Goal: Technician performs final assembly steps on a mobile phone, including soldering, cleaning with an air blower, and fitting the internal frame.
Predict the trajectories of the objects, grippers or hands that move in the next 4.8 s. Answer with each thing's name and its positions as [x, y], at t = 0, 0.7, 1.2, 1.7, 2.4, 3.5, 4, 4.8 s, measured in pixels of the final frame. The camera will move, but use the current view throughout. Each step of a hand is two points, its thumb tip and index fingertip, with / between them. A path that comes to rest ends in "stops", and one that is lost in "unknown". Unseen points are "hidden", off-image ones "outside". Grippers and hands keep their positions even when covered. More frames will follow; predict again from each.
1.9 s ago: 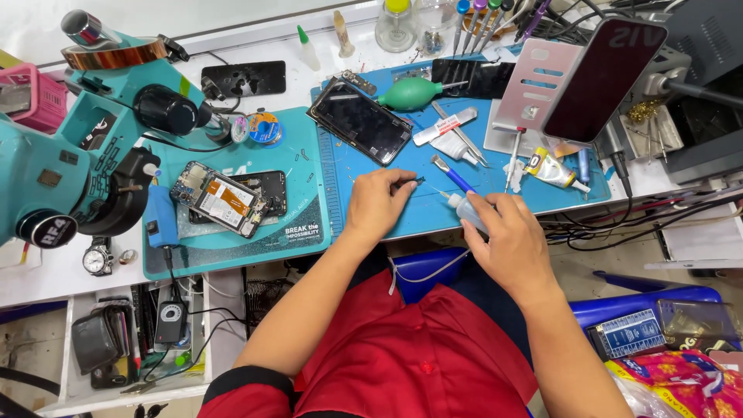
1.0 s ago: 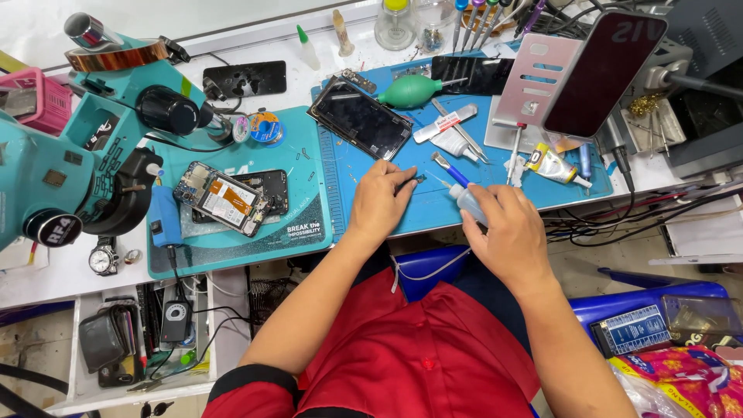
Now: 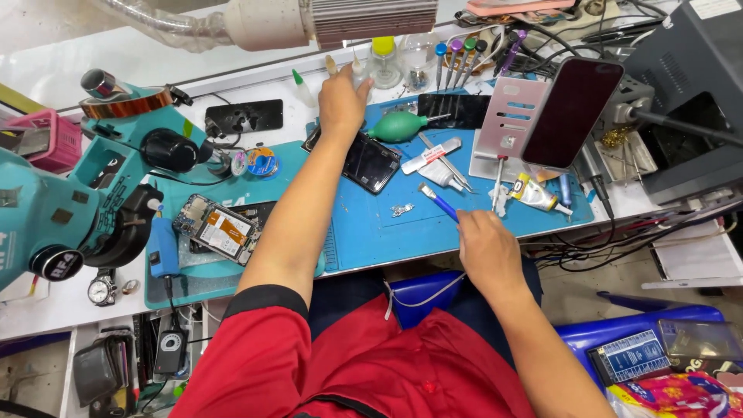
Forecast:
blue-handled pen brush: [447, 208] [478, 216] [460, 224] [451, 207] [445, 210] [428, 220] stops
small charging circuit board: [402, 210] [407, 213] [414, 212] [416, 216] [411, 216] [263, 221] [259, 232] [438, 188]
opened phone with orange flex cable: [217, 229] [217, 229] [217, 229] [217, 229] [217, 229] [217, 229] [221, 232] [351, 173]
left hand: [369, 80]/[353, 69] [402, 218]/[400, 211] [408, 220]/[411, 201] [406, 220]/[408, 194] [404, 219]/[400, 191] [199, 263]/[161, 262] [220, 248]/[162, 250] [361, 197]/[332, 179]
right hand: [462, 229]/[460, 212] [459, 210]/[468, 213] [442, 215]/[449, 214] [427, 207]/[436, 209] [425, 208]/[432, 210] [265, 219]/[263, 218] [257, 233]/[257, 235] [435, 190]/[446, 173]

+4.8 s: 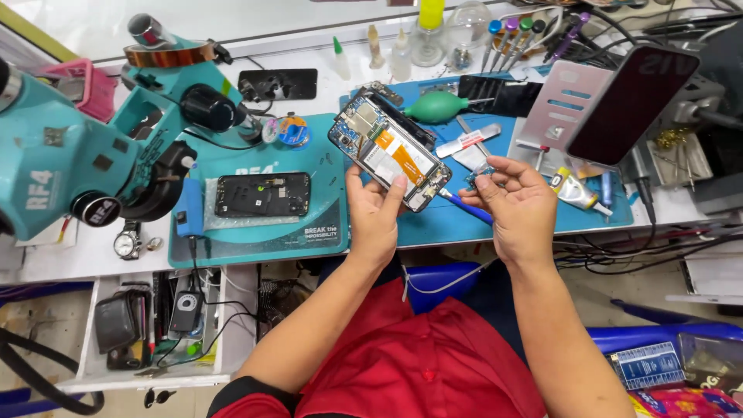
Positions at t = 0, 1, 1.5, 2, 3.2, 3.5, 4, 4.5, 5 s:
small charging circuit board: [478, 175] [460, 174] [449, 188] [449, 188] [506, 198] [509, 201] [501, 206] [504, 200] [411, 172]
opened phone with orange flex cable: [389, 152] [399, 150] [397, 151] [423, 179] [474, 177] [475, 180] [487, 184] [467, 173] [378, 155]
green rubber air blower: [437, 107] [437, 107] [437, 107] [437, 107] [593, 190] [580, 192] [676, 180] [575, 183] hidden
left hand: [402, 177]/[372, 155] [424, 178]/[382, 157] [417, 179]/[373, 156] [441, 194]/[438, 183] [497, 199]/[490, 205] [501, 198]/[497, 204] [495, 200]/[496, 202] [495, 198]/[490, 199] [408, 173]/[403, 173]
right hand: [479, 177]/[491, 160] [465, 191]/[455, 191] [477, 189]/[479, 179] [457, 183]/[477, 164] [715, 134]/[583, 184] [708, 132]/[579, 175] outside/[657, 165] [691, 114]/[564, 173] [460, 167]/[477, 173]

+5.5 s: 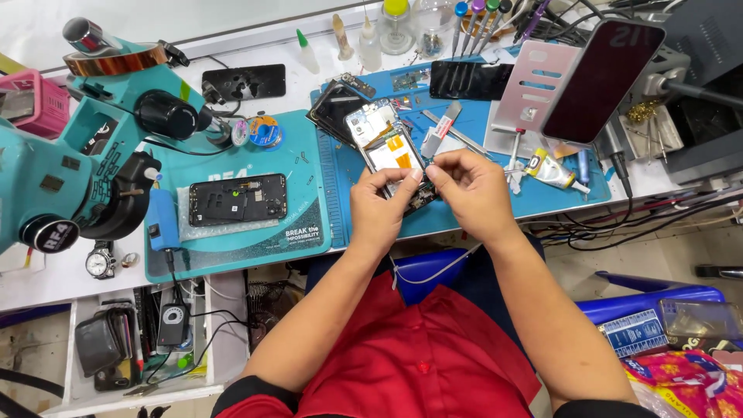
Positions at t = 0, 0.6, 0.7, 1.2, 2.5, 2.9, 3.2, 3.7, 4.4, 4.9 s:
small charging circuit board: [425, 173] [429, 189] [427, 189] [436, 194] [443, 200] [444, 201] [443, 206] [449, 198] [452, 208] [449, 208]
opened phone with orange flex cable: [391, 154] [385, 150] [388, 149] [397, 153] [407, 159] [408, 159] [411, 167] [408, 155] [413, 156] [415, 157]
left hand: [417, 174]/[412, 171] [406, 172]/[401, 147] [411, 174]/[405, 148] [425, 182]/[414, 148] [442, 204]/[420, 147] [441, 205]/[418, 143] [439, 207]/[414, 143] [443, 197]/[412, 141] [450, 200]/[419, 142] [448, 199]/[419, 139]
right hand: [433, 170]/[432, 164] [440, 201]/[426, 194] [440, 203]/[423, 196] [451, 199]/[436, 200] [456, 195]/[449, 192] [456, 193]/[450, 192] [457, 196]/[448, 195] [464, 198]/[468, 170] [455, 199]/[455, 188] [452, 201]/[452, 190]

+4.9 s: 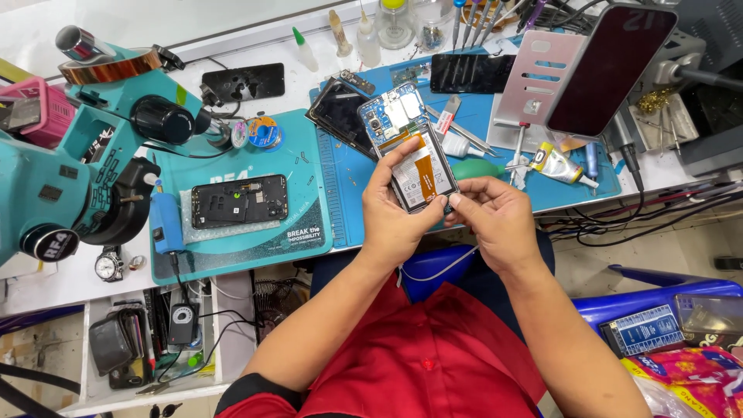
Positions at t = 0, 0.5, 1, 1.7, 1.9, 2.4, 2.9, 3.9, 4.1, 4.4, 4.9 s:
small charging circuit board: [448, 204] [448, 207] [448, 209] [448, 193] [448, 193] [432, 224] [428, 236] stops
opened phone with orange flex cable: [411, 153] [418, 153] [419, 156] [407, 155] [410, 158] [412, 175] [410, 182] [424, 186] stops
left hand: [445, 195]/[414, 134] [443, 197]/[420, 166] [442, 194]/[407, 175] [441, 193]/[392, 142] [439, 189]/[392, 141] [425, 182]/[372, 144] [399, 162]/[404, 153] [438, 190]/[414, 152] stops
right hand: [451, 197]/[452, 186] [456, 199]/[456, 197] [453, 204]/[449, 202] [453, 212]/[473, 164] [453, 200]/[455, 177] [450, 213]/[441, 213] [453, 177]/[452, 143] [434, 163]/[437, 139] [435, 161]/[435, 143] [437, 162]/[438, 149] [437, 163]/[440, 150]

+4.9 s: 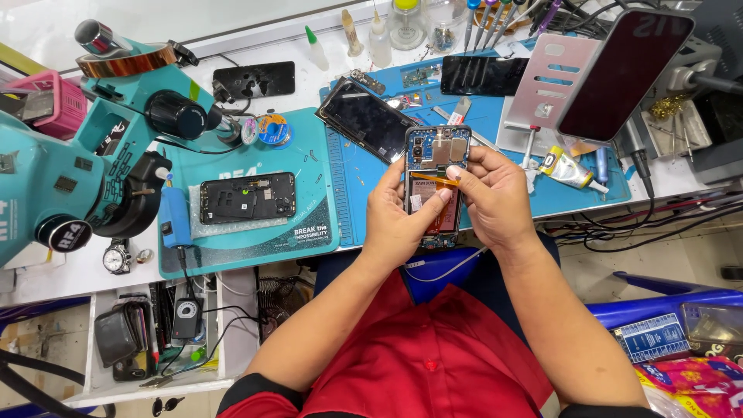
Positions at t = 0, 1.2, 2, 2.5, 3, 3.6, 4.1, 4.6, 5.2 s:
left hand: [448, 192]/[426, 152] [446, 195]/[429, 158] [446, 197]/[428, 159] [451, 202]/[431, 162] [453, 200]/[437, 161] [440, 188]/[432, 164] [436, 177]/[426, 163] [443, 183]/[435, 167] [448, 190]/[436, 169]
right hand: [448, 164]/[451, 150] [435, 171]/[452, 158] [436, 172]/[457, 162] [446, 180]/[459, 162] [445, 173]/[464, 163] [449, 177]/[463, 172] [450, 179]/[450, 150] [457, 174]/[459, 160] [452, 182]/[455, 154]

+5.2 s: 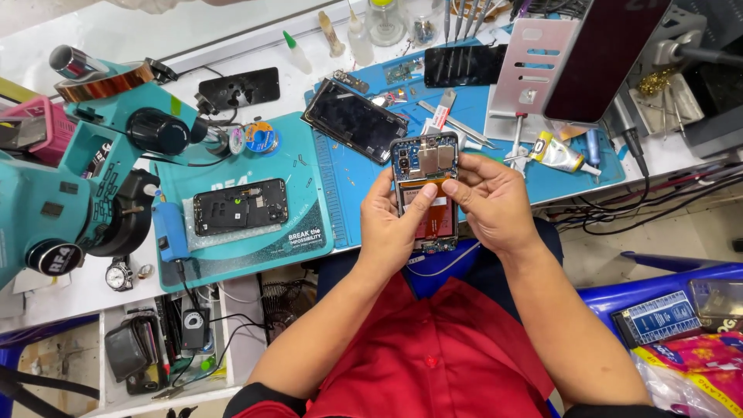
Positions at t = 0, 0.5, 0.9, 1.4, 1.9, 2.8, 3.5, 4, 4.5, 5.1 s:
small charging circuit board: [442, 245] [441, 249] [438, 246] [439, 247] [459, 223] [459, 202] [465, 206] [468, 212] [466, 213] [558, 322]
opened phone with orange flex cable: [426, 192] [429, 198] [426, 198] [429, 198] [428, 173] [428, 159] [433, 164] [435, 167] [430, 166] [559, 255]
black charging cable: hidden hidden hidden hidden [654, 200] [665, 215] [687, 206] [689, 194] [578, 285] [629, 244]
left hand: [433, 187]/[421, 167] [437, 193]/[426, 172] [437, 194]/[424, 172] [439, 195]/[426, 172] [425, 171]/[423, 161] [432, 166]/[415, 136] [438, 170]/[425, 140] [437, 173]/[425, 140] [430, 172]/[428, 146] [551, 252]/[569, 228]
right hand: [437, 179]/[438, 151] [442, 177]/[446, 164] [439, 180]/[440, 160] [449, 181]/[453, 166] [521, 264]/[508, 260] [653, 219]/[657, 210] [675, 199]/[681, 199] [678, 192]/[689, 197] [565, 284]/[563, 292] [637, 228]/[646, 224]

